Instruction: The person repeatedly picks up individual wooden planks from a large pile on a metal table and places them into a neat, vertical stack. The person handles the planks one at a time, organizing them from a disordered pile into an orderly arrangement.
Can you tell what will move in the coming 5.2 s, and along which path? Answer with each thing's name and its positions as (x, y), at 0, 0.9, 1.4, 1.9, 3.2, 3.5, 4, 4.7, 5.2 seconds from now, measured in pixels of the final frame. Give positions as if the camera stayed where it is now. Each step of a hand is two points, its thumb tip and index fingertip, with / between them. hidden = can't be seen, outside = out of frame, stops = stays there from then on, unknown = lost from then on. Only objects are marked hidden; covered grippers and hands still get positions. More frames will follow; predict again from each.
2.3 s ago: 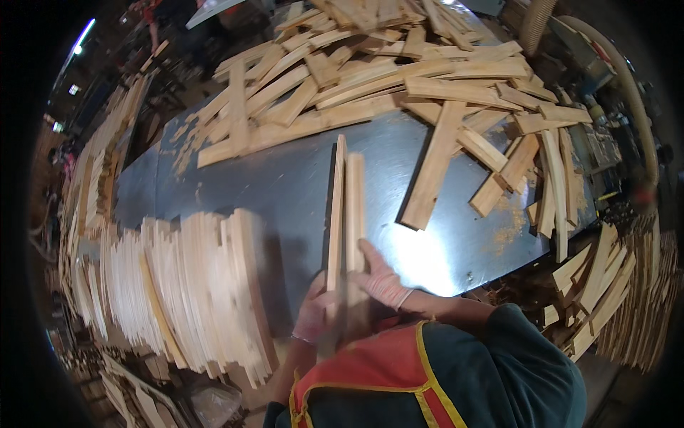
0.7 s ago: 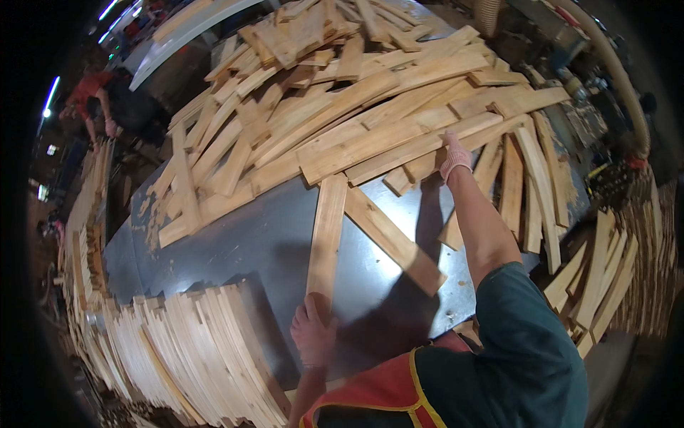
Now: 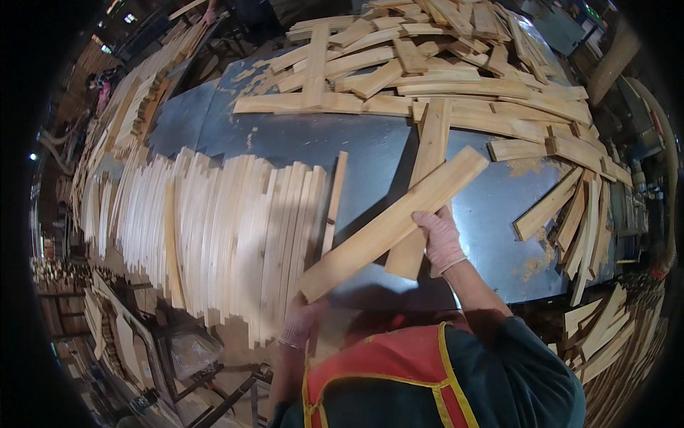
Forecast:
wooden plank with dark knot: (331, 225) (336, 244) (265, 229) (243, 248) stops
pale wooden plank: (393, 223) (361, 246) (319, 250) (322, 248) hidden hidden hidden hidden hidden
pale wooden plank: (481, 121) (481, 121) (481, 121) (408, 114) (475, 191) (429, 231) (340, 254) stops
pale wooden plank: hidden hidden (424, 221) (424, 221) (424, 221) (424, 221) (426, 214) (385, 240) (351, 244)
pale wooden plank: hidden hidden hidden hidden hidden hidden (521, 187) (495, 191) (374, 237)
left hand: (326, 299)/(324, 283) (354, 309)/(346, 273) (285, 314)/(277, 303) (397, 281)/(380, 250) (369, 274)/(368, 261) (392, 297)/(371, 274) (338, 308)/(317, 283) (387, 281)/(380, 257) (353, 311)/(336, 292)
right hand: (419, 214)/(423, 195) (370, 301)/(371, 265) (326, 283)/(323, 256) (459, 155)/(454, 136) (471, 175)/(464, 171) (433, 200)/(425, 205) (400, 233)/(410, 218) (504, 205)/(493, 174) (371, 230)/(369, 232)

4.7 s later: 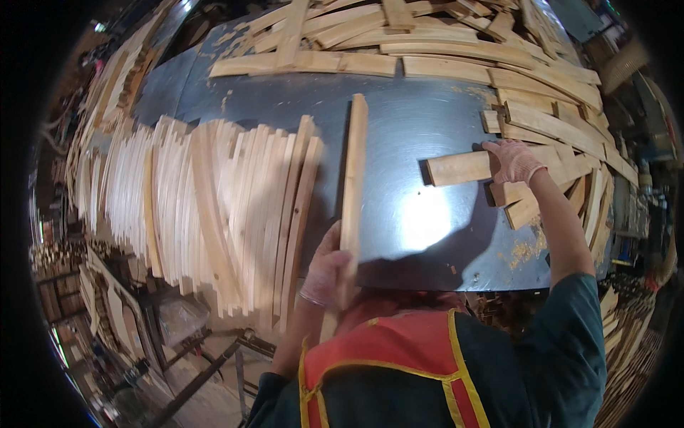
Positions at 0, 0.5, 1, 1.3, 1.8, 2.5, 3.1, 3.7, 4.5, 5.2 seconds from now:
pale wooden plank: (351, 209) (317, 211) (297, 201) hidden hidden hidden hidden hidden hidden hidden
pale wooden plank: (486, 164) (346, 204) (312, 203) hidden hidden hidden hidden hidden hidden hidden
wooden plank with dark knot: hidden (506, 140) (506, 140) (506, 140) (477, 132) (343, 218) (230, 208) (222, 202) stops
pale wooden plank: hidden hidden (572, 123) (572, 123) (464, 79) (365, 225) (314, 223) hidden hidden hidden
pale wooden plank: (546, 181) (546, 181) (556, 179) (523, 187) (495, 191) (495, 191) (504, 189) (468, 213) (324, 210) hidden
pale wooden plank: hidden hidden hidden hidden hidden (562, 149) (562, 149) (514, 166) (333, 213) (322, 207)
left hand: (353, 254)/(350, 226) (318, 283)/(303, 262) (319, 274)/(302, 244) (394, 231)/(382, 189) (409, 220)/(396, 203) (344, 294)/(347, 266) (234, 270)/(211, 247) (405, 259)/(409, 226) (347, 281)/(323, 248) (317, 268)/(303, 246)
right hand: (496, 180)/(487, 145) (343, 196)/(344, 198) (509, 195)/(502, 172) (491, 195)/(486, 170) (500, 122)/(502, 110) (356, 225)/(367, 219) (418, 225)/(409, 192) (536, 155)/(545, 172) (346, 228)/(343, 218) (510, 213)/(531, 214)

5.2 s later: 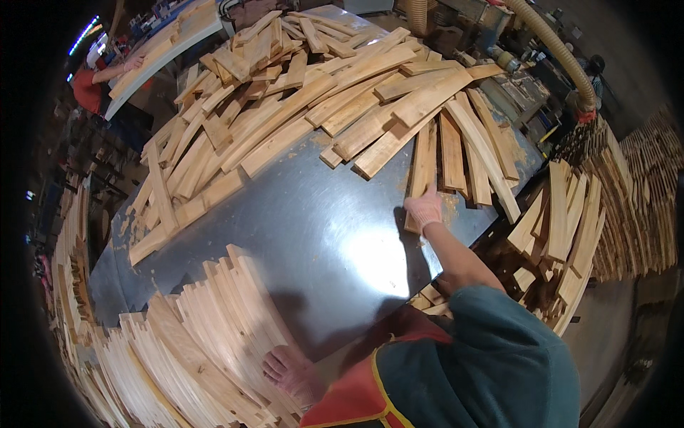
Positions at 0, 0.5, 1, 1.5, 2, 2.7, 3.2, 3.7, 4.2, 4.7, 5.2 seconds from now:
tan wooden plank: (423, 173) (360, 265) (246, 72) (283, 37) (283, 37) (283, 37) (283, 37) hidden hidden hidden hidden
pale wooden plank: (398, 139) (398, 139) (398, 139) (325, 202) (276, 306) (277, 313) hidden hidden hidden hidden hidden
pale wooden plank: (433, 98) (433, 98) (433, 98) (433, 98) (433, 98) (380, 221) (380, 239) (290, 297) (273, 326) hidden hidden
orange-tinted wooden plank: hidden hidden (392, 101) (392, 101) (392, 101) (392, 101) (354, 157) (365, 237) (285, 317) hidden hidden
pale wooden plank: hidden hidden hidden (388, 157) (388, 157) (388, 157) (388, 157) (388, 157) (352, 170) (365, 205) (284, 319)
pale wooden plank: hidden hidden hidden hidden hidden hidden (392, 161) (392, 161) (392, 161) (392, 161) (354, 226)
left hand: (298, 358)/(274, 349) (304, 356)/(277, 344) (292, 351)/(281, 351) (300, 353)/(283, 351) (317, 353)/(285, 340) (345, 318)/(314, 297) (377, 297)/(356, 271) (317, 341)/(294, 327) (339, 334)/(310, 317) (355, 287)/(329, 260) (367, 308)/(346, 283)
right hand: (408, 206)/(428, 189) (351, 325)/(341, 310) (275, 123)/(287, 102) (358, 215)/(350, 200) (293, 318)/(297, 314) (387, 243)/(387, 244) (415, 168)/(405, 150) (367, 267)/(366, 256) (330, 166)/(319, 154) (393, 210)/(388, 202) (353, 238)/(356, 228)

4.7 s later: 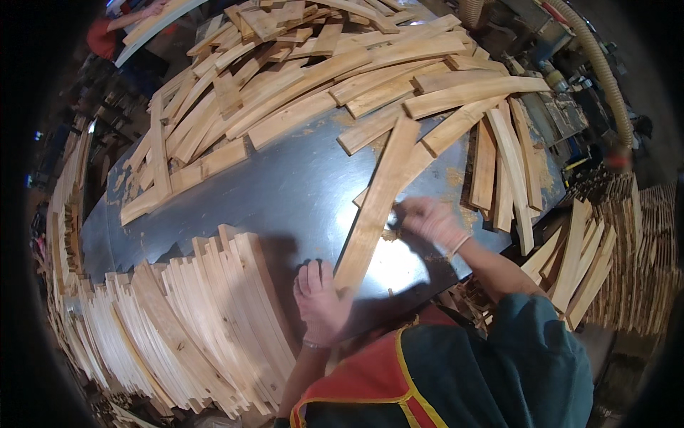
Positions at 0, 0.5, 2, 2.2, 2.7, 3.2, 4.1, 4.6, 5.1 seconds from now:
pale wooden plank: (376, 205) (269, 311) hidden hidden hidden hidden hidden hidden hidden
pale wooden plank: (415, 163) (360, 226) (384, 233) (347, 263) (283, 286) (281, 293) hidden hidden hidden
pale wooden plank: (470, 93) (470, 93) (470, 93) (470, 93) (470, 93) (470, 93) (470, 93) (216, 212) (361, 235)
pale wooden plank: hidden hidden (504, 99) (504, 99) (504, 99) (376, 143) (289, 276) (304, 266) (304, 266)
left hand: (348, 291)/(326, 260) (356, 314)/(339, 284) (380, 318)/(356, 279) (362, 351)/(357, 314) (314, 329)/(283, 311) (301, 338)/(283, 323) (322, 335)/(296, 319) (308, 339)/(300, 325) (319, 337)/(290, 324)
right hand: (406, 220)/(403, 208) (357, 239)/(362, 226) (369, 298)/(368, 291) (362, 282)/(360, 277) (302, 273)/(302, 264) (406, 147)/(396, 124) (312, 295)/(309, 283) (268, 196)/(249, 170) (371, 313)/(362, 295)

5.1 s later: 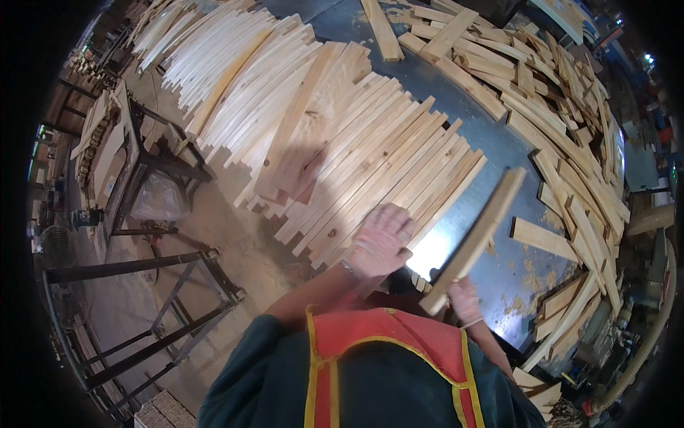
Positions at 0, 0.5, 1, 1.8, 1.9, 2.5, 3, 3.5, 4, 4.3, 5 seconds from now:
pale wooden plank: (474, 239) (455, 220) hidden hidden hidden hidden hidden hidden hidden hidden hidden
bundle of wooden planks: (406, 193) (400, 214) (426, 218) (513, 209) (496, 220) (427, 218) (430, 205) (319, 89) (249, 109) (250, 92) (250, 92)
left hand: (409, 252)/(412, 220) (326, 253)/(337, 255) (415, 194)/(387, 187) (461, 190)/(458, 131) (449, 194)/(447, 142) (381, 207)/(379, 201) (422, 210)/(392, 187) (286, 63)/(282, 60) (236, 87)/(223, 76) (310, 173)/(300, 133) (436, 220)/(431, 173)
right hand: (447, 282)/(449, 266) (450, 234)/(462, 222) (468, 214)/(471, 208) (537, 240)/(549, 223) (521, 247)/(532, 230) (464, 247)/(476, 238) (455, 234)/(453, 225) (345, 108)/(354, 110) (294, 112)/(300, 108) (423, 151)/(434, 152) (575, 111)/(576, 114)

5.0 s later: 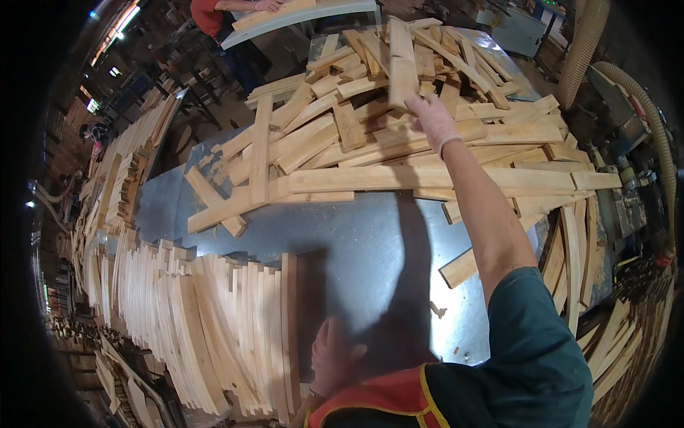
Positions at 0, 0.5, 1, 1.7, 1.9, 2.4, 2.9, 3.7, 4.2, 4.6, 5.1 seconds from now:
pale wooden plank: (369, 179) (324, 226) (300, 326) (298, 331) (298, 331) hidden hidden hidden hidden hidden hidden
pale wooden plank: hidden (487, 221) (487, 221) (406, 249) (402, 248) (351, 304) (286, 343) hidden hidden hidden hidden
pale wooden plank: hidden hidden (537, 182) (446, 172) (416, 185) (368, 311) (303, 362) hidden hidden hidden hidden
tan wooden plank: hidden hidden (467, 240) (467, 240) (467, 240) (467, 240) (467, 240) (449, 278) (306, 358) (306, 358) hidden
pale wooden plank: hidden hidden hidden hidden hidden (521, 235) (521, 235) (489, 223) (421, 277) (317, 335) (313, 345)
pale wooden plank: hidden hidden hidden hidden hidden hidden hidden hidden (448, 270) (448, 270) (408, 272)
left hand: (365, 348)/(331, 318) (290, 346)/(276, 332) (308, 347)/(294, 324) (402, 321)/(382, 287) (393, 320)/(378, 289) (358, 353)/(358, 326) (339, 384)/(319, 362) (423, 315)/(402, 302) (392, 344)/(383, 325) (328, 370)/(304, 353) (394, 362)/(372, 333)
right hand: (401, 111)/(409, 104) (382, 268)/(386, 238) (335, 390)/(331, 372) (459, 201)/(463, 181) (464, 203)/(462, 177) (373, 351)/(371, 331) (324, 364)/(320, 354) (492, 237)/(487, 208) (424, 299)/(423, 282) (329, 358)/(329, 348) (411, 320)/(424, 291)

